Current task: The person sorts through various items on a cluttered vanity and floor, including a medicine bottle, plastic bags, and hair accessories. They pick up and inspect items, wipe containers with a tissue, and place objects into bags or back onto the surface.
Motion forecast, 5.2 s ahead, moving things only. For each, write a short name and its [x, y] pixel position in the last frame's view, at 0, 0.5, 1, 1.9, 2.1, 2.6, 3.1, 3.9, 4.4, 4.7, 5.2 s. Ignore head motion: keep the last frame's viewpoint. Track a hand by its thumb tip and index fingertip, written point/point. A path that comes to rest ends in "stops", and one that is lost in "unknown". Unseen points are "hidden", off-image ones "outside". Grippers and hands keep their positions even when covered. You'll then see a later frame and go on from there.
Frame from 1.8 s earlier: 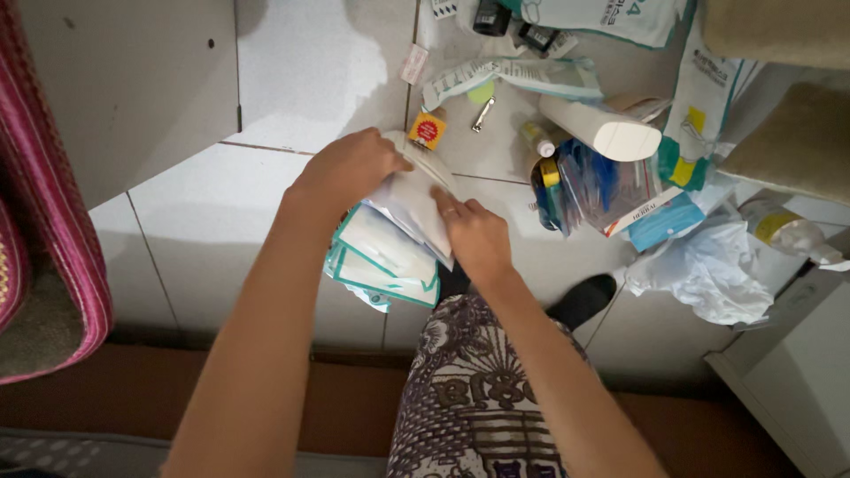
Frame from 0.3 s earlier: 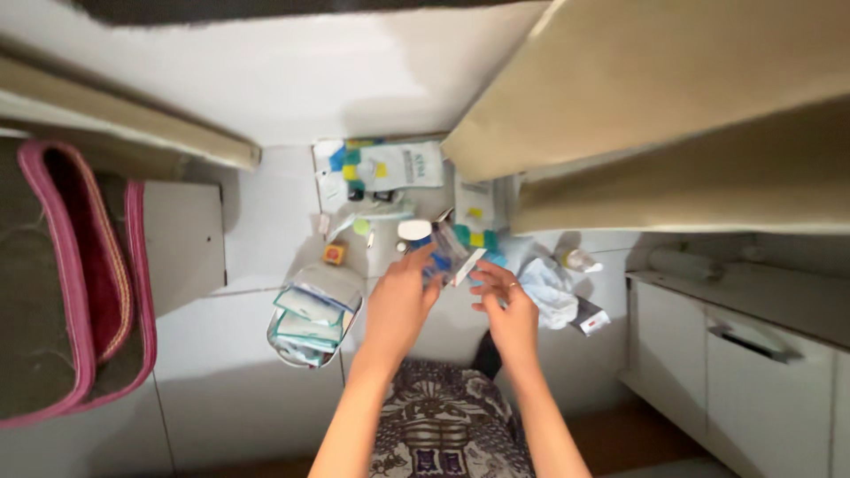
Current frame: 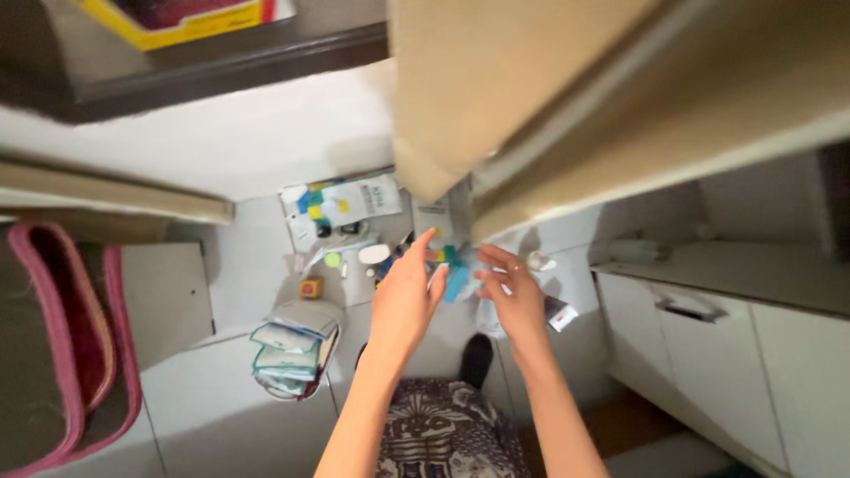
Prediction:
left hand: [446, 272]/[429, 233] [639, 227]/[637, 194] [785, 148]/[791, 125] outside outside outside outside outside outside outside outside
right hand: [485, 273]/[484, 247] [668, 222]/[667, 195] [831, 157]/[821, 147] outside outside outside outside outside outside outside outside

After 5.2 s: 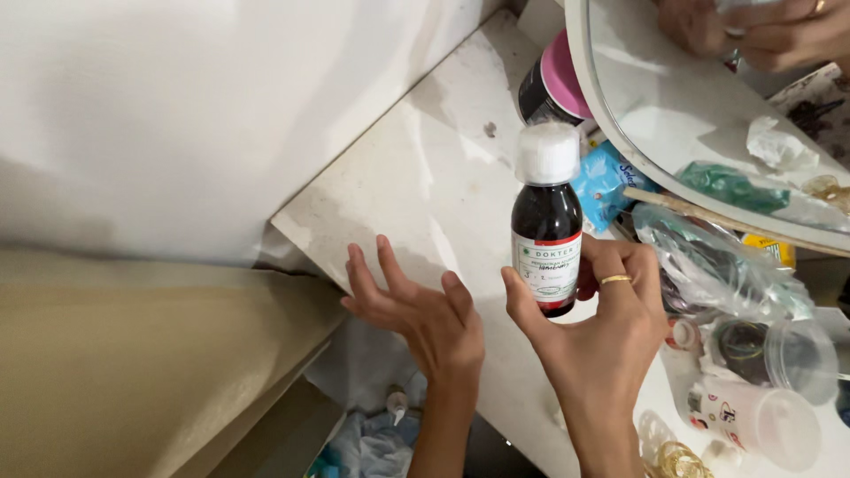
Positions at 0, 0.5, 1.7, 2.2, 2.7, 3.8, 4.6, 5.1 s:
dark medicine bottle with white cap: [547, 226] [571, 245] [588, 295] [588, 286] [596, 319] [659, 324] [647, 318] [657, 324]
right hand: [513, 275]/[570, 247] [531, 298]/[584, 271] [521, 305]/[574, 262] [607, 338]/[534, 305] [601, 387]/[541, 315] [719, 371]/[623, 365] [715, 376]/[584, 300] [708, 353]/[598, 329]

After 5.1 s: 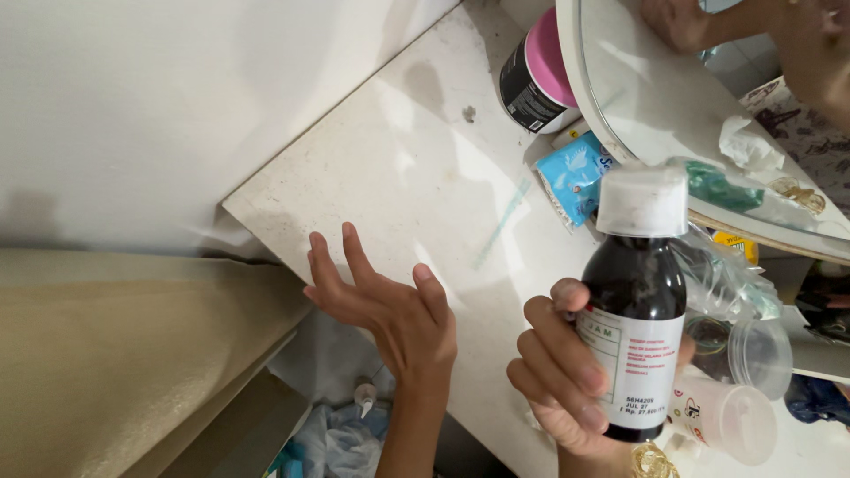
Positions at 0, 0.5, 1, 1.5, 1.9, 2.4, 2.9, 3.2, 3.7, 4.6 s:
dark medicine bottle with white cap: [635, 305] [639, 299] [646, 293] [654, 292] [650, 291] [651, 292] [648, 293] [649, 294] [538, 265] [562, 265]
right hand: [680, 335]/[571, 314] [627, 303]/[587, 302] [668, 305]/[595, 302] [673, 305]/[605, 304] [680, 303]/[601, 304] [677, 306]/[602, 303] [681, 305]/[600, 304] [681, 306]/[596, 306] [529, 320]/[548, 252] [541, 323]/[573, 275]

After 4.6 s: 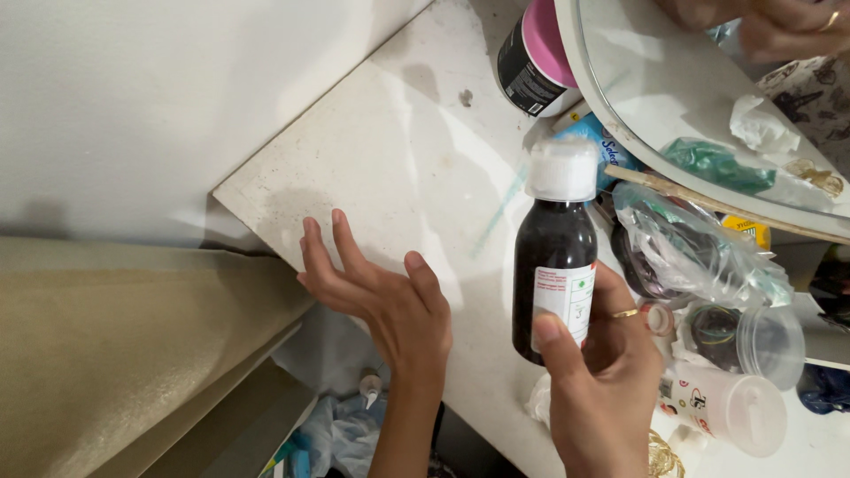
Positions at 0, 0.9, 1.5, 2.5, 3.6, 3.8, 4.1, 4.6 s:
dark medicine bottle with white cap: [556, 255] [586, 292] [528, 328] outside outside outside outside outside
left hand: [410, 246]/[336, 218] [406, 257]/[335, 226] [520, 361]/[514, 320] outside outside outside outside outside
right hand: [534, 315]/[568, 265] [544, 328]/[643, 305] [509, 361]/[584, 340] outside outside outside outside outside

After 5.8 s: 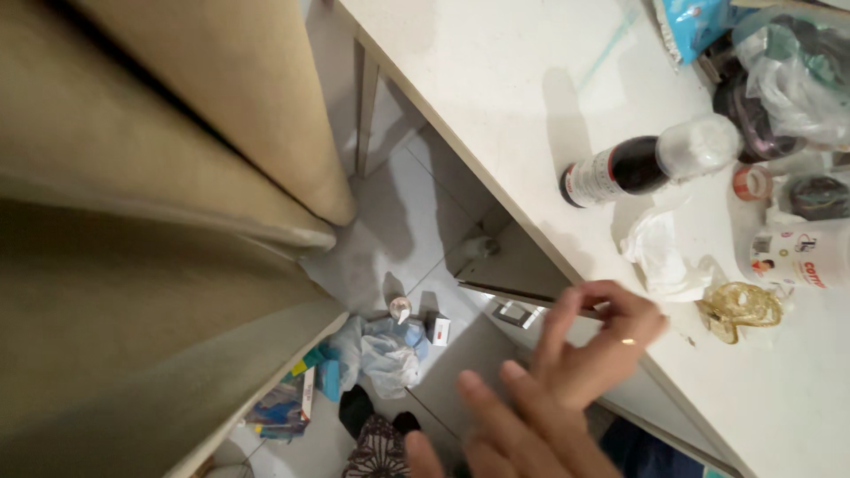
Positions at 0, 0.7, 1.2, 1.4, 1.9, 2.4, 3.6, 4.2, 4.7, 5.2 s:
clear plastic bag of green pill packs: [797, 73] [797, 73] [797, 73] [797, 73] [771, 125] [833, 281] [805, 455] [737, 460] outside outside
long beige edging strip: [763, 35] [763, 35] [763, 35] [763, 35] [763, 35] [763, 35] [763, 35] [763, 35] [830, 219] outside
left hand: [534, 332]/[504, 306] [492, 370]/[464, 301] [539, 407]/[505, 318] [517, 333]/[497, 275] [673, 370]/[667, 311] [824, 413]/[732, 279] outside outside outside outside
right hand: [440, 428]/[437, 421] [487, 330]/[443, 314] [545, 386]/[496, 309] [624, 412]/[547, 340] [838, 166]/[808, 156] outside outside outside [793, 343]/[780, 335] outside

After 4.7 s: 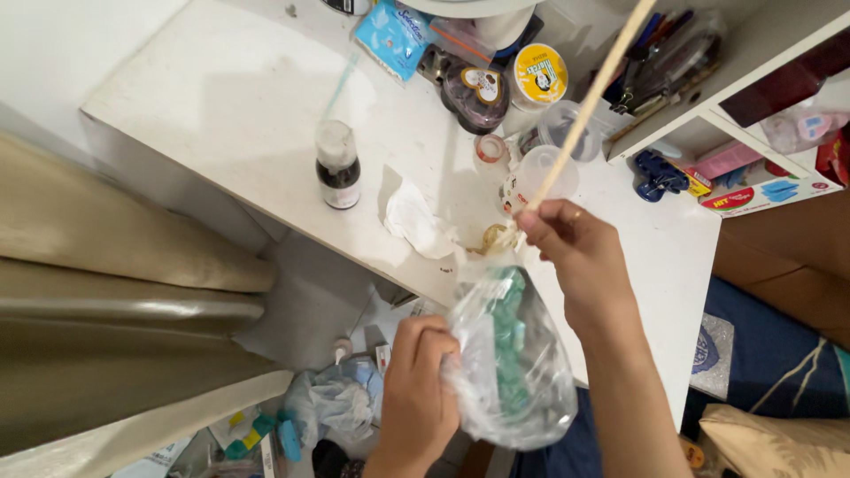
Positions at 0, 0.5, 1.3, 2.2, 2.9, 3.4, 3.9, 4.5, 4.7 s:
clear plastic bag of green pill packs: [509, 356] [495, 367] [508, 196] [461, 181] stops
long beige edging strip: [584, 117] [630, 67] outside outside outside outside outside outside outside
left hand: [441, 372]/[452, 351] [453, 377]/[456, 363] [548, 243]/[568, 160] [679, 100]/[618, 20] outside outside [545, 29]/[556, 29] [574, 19]/[579, 26] [604, 28]/[607, 32]
right hand: [522, 223]/[521, 220] [588, 188]/[584, 187] [786, 286]/[824, 270] outside outside outside outside outside outside

